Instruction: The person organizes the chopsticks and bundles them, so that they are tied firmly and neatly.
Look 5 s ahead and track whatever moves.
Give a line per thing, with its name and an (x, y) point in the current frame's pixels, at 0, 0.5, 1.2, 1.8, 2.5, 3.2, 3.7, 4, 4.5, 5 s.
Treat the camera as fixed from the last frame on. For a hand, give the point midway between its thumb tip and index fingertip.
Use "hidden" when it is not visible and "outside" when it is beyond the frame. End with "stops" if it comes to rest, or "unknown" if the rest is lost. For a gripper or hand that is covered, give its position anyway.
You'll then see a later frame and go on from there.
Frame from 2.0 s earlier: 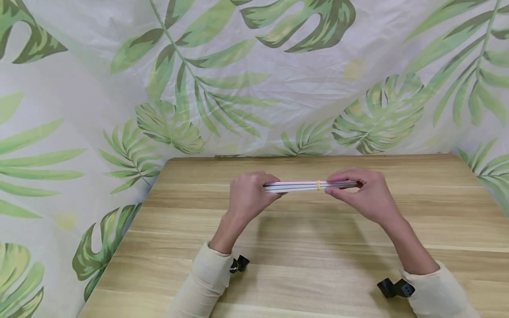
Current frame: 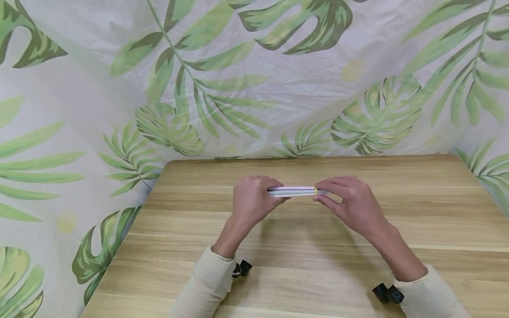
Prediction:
bundle of white chopsticks: (303, 192) (305, 196) (302, 193) (303, 196) (305, 199) (311, 204) (310, 211) (308, 216) (306, 221) (304, 223)
yellow rubber band: (316, 192) (316, 197) (312, 193) (311, 196) (309, 199) (309, 204) (310, 211) (308, 216) (306, 221) (304, 223)
left hand: (276, 192) (281, 197) (278, 194) (280, 196) (280, 199) (270, 205) (266, 210) (266, 214) (264, 219) (263, 221)
right hand: (304, 194) (300, 199) (307, 196) (300, 198) (304, 201) (324, 207) (325, 215) (324, 218) (323, 221) (320, 222)

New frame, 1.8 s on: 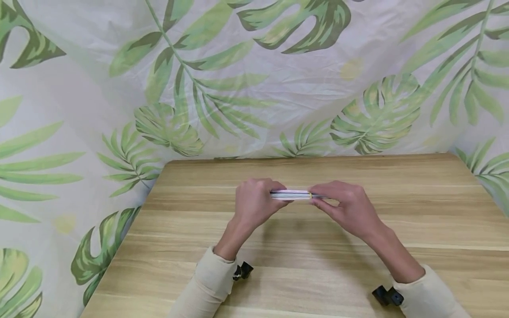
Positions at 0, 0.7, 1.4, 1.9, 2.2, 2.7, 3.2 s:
bundle of white chopsticks: (302, 195) (304, 198) (310, 203) (310, 210) (307, 215) (306, 220) (304, 222)
yellow rubber band: (310, 195) (309, 198) (309, 203) (310, 210) (307, 215) (306, 220) (304, 222)
left hand: (279, 196) (280, 198) (270, 205) (266, 210) (265, 214) (264, 219) (263, 221)
right hand: (299, 198) (304, 200) (324, 206) (324, 214) (324, 218) (323, 221) (320, 222)

